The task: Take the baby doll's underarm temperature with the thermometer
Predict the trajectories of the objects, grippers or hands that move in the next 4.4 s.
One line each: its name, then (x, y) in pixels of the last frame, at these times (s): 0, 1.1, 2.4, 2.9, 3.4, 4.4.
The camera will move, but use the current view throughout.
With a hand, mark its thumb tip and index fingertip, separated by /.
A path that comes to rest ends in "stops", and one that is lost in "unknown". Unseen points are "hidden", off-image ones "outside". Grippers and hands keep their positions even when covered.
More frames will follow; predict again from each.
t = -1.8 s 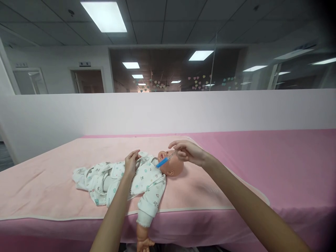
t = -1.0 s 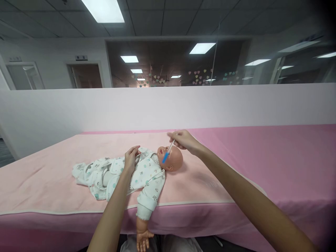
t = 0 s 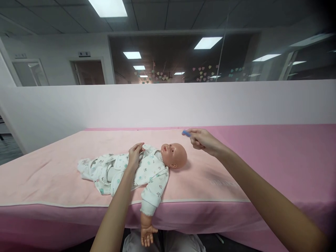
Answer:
thermometer with blue end: (187, 134) (184, 176) (178, 167) (181, 177) (187, 177) (187, 177)
left hand: (142, 144)/(144, 143) (146, 146)/(148, 145) (147, 148)/(149, 147) (153, 153)/(154, 155) (152, 157)/(154, 156) (151, 155)/(153, 157)
right hand: (187, 136)/(183, 135) (193, 166)/(189, 163) (183, 153)/(179, 152) (194, 168)/(193, 168) (163, 155)/(159, 153) (154, 160)/(147, 155)

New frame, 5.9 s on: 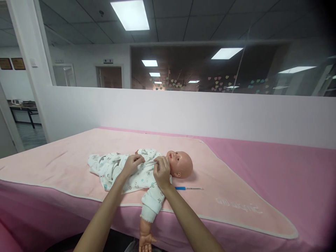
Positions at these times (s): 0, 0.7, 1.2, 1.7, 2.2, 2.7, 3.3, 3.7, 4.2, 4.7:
left hand: (143, 157)/(143, 161) (144, 162)/(145, 164) (145, 162)/(145, 164) (144, 162)/(144, 164) (144, 162)/(144, 164) (144, 162)/(144, 164) (145, 162)/(144, 164) (142, 159)/(142, 162) (131, 168)/(131, 170) (132, 165)/(133, 167)
right hand: (159, 163)/(154, 162) (150, 163)/(147, 165) (145, 166)/(144, 164) (145, 166)/(144, 165) (145, 165)/(146, 166) (145, 165)/(144, 166) (145, 163)/(146, 162) (146, 163)/(147, 165) (143, 166)/(141, 166) (134, 169)/(134, 169)

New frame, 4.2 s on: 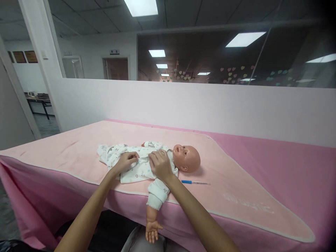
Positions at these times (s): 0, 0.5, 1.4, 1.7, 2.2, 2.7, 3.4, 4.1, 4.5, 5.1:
left hand: (137, 159)/(137, 161) (138, 157)/(139, 158) (139, 156)/(140, 157) (139, 156)/(140, 158) (139, 156)/(142, 156) (139, 156)/(141, 157) (139, 156)/(141, 158) (139, 157)/(141, 160) (139, 156)/(140, 160) (150, 146)/(152, 146)
right hand: (149, 158)/(147, 158) (140, 161)/(140, 160) (141, 158)/(142, 159) (140, 160)/(142, 159) (141, 159)/(142, 160) (140, 159)/(140, 158) (140, 160)/(141, 159) (140, 160)/(142, 157) (141, 159)/(142, 158) (197, 179)/(193, 176)

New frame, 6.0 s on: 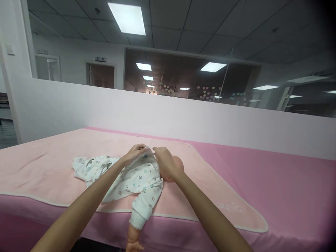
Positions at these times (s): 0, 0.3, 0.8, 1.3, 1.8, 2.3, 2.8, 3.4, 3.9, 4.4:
left hand: (148, 149)/(147, 152) (138, 147)/(141, 146) (139, 148)/(143, 147) (137, 159)/(138, 156) stops
right hand: (159, 156)/(157, 158) (158, 152)/(156, 156) (158, 155)/(156, 158) (156, 166)/(155, 167) (174, 155)/(172, 154) (180, 160)/(173, 158) (187, 159)/(183, 157) (178, 159)/(170, 158) (178, 160)/(170, 158) (182, 159)/(175, 158)

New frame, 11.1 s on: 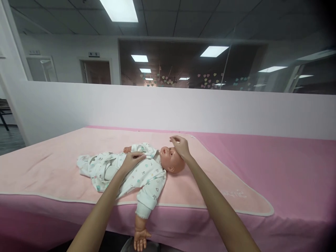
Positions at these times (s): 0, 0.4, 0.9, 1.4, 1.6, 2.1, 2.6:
thermometer with blue end: hidden hidden (160, 137) (173, 157) (183, 177) (182, 183) (184, 184)
left hand: (146, 156)/(147, 156) (145, 154)/(146, 154) (145, 155)/(146, 154) (145, 155)/(145, 155) (145, 155)/(145, 155) (144, 155)/(145, 156) (151, 153)/(155, 154)
right hand: (171, 139)/(169, 139) (158, 146)/(157, 149) (176, 131)/(174, 131) (190, 154)/(190, 152) (194, 171)/(195, 167) (197, 179)/(195, 169) (149, 157)/(148, 155)

